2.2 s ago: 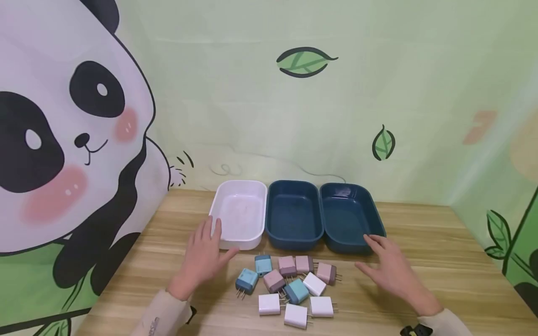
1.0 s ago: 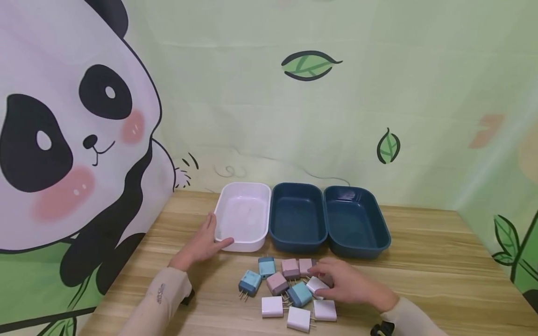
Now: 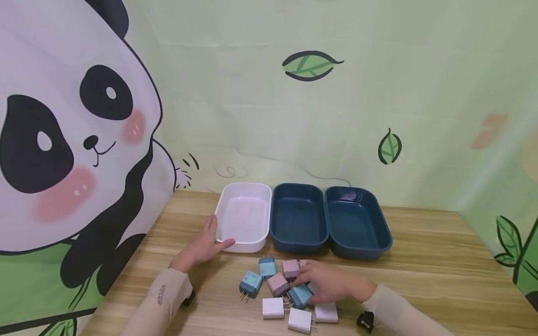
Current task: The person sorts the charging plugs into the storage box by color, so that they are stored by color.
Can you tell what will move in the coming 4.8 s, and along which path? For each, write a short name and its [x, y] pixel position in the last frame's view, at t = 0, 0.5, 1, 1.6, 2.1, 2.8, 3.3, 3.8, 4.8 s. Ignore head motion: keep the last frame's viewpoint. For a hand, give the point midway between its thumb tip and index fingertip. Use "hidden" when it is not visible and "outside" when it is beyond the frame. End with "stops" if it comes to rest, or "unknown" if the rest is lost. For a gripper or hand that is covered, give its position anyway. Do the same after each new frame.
blue charging plug: [300, 296] [300, 296] [301, 294] [300, 288] [298, 277] [291, 264] [288, 255] [284, 248] [278, 239]
right hand: [295, 284] [293, 285] [293, 284] [292, 278] [291, 268] [285, 255] [283, 248] [278, 242] [272, 233]

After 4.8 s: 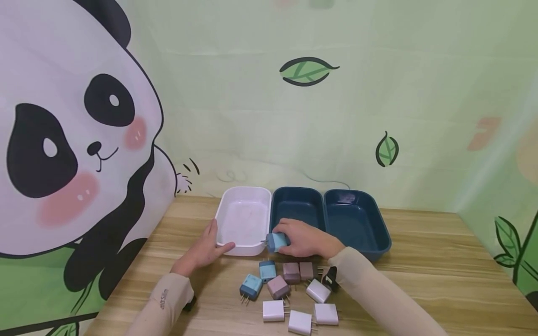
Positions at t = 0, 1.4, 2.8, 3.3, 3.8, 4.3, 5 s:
blue charging plug: [277, 242] [268, 233] [265, 221] [264, 218] [262, 216] [251, 211] [251, 211]
right hand: [272, 236] [262, 228] [261, 216] [259, 213] [260, 209] [266, 209] [275, 229]

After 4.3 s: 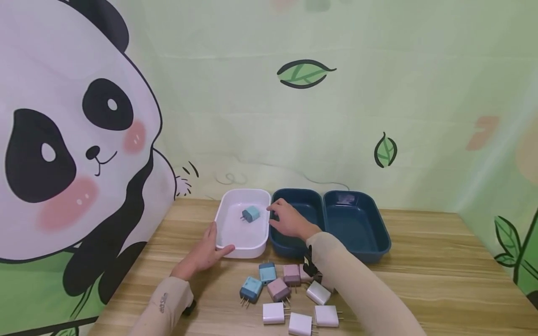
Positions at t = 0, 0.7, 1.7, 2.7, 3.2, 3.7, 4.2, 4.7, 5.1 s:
right hand: [265, 211] [274, 231] [274, 260] [264, 264] stops

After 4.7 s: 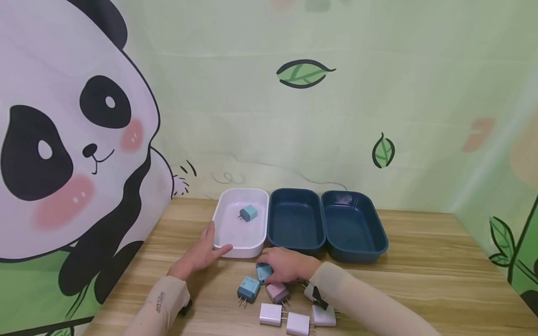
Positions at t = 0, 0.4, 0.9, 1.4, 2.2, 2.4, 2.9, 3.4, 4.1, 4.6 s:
blue charging plug: [265, 273] [265, 271] [266, 271] [267, 265] [265, 246] [262, 241] [262, 232] [259, 231] stops
right hand: [258, 265] [259, 263] [260, 262] [260, 257] [259, 239] [258, 234] [256, 227] [254, 225] stops

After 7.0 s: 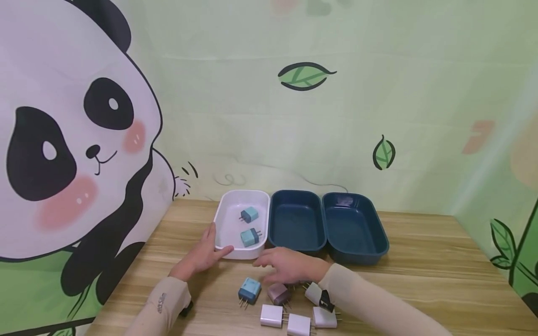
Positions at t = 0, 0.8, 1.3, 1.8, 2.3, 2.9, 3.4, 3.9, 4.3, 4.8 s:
blue charging plug: [250, 290] [250, 290] [249, 291] [249, 292] [249, 292] [249, 291] [254, 285] [260, 269] [266, 257] [271, 246]
right hand: [255, 266] [249, 276] [249, 278] [248, 278] [246, 281] [247, 280] [251, 276] [256, 261] [261, 251] [265, 240]

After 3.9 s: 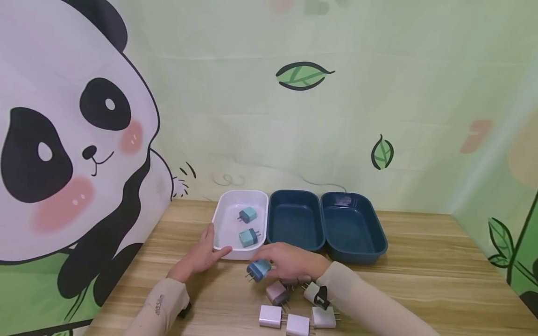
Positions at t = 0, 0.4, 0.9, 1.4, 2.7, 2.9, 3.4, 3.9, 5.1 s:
blue charging plug: [259, 270] [265, 257] [269, 246] [265, 236] [248, 229] [247, 229] [245, 232] [243, 233] [231, 244]
right hand: [255, 261] [260, 251] [264, 240] [260, 231] [245, 224] [244, 225] [241, 227] [239, 228] [246, 218]

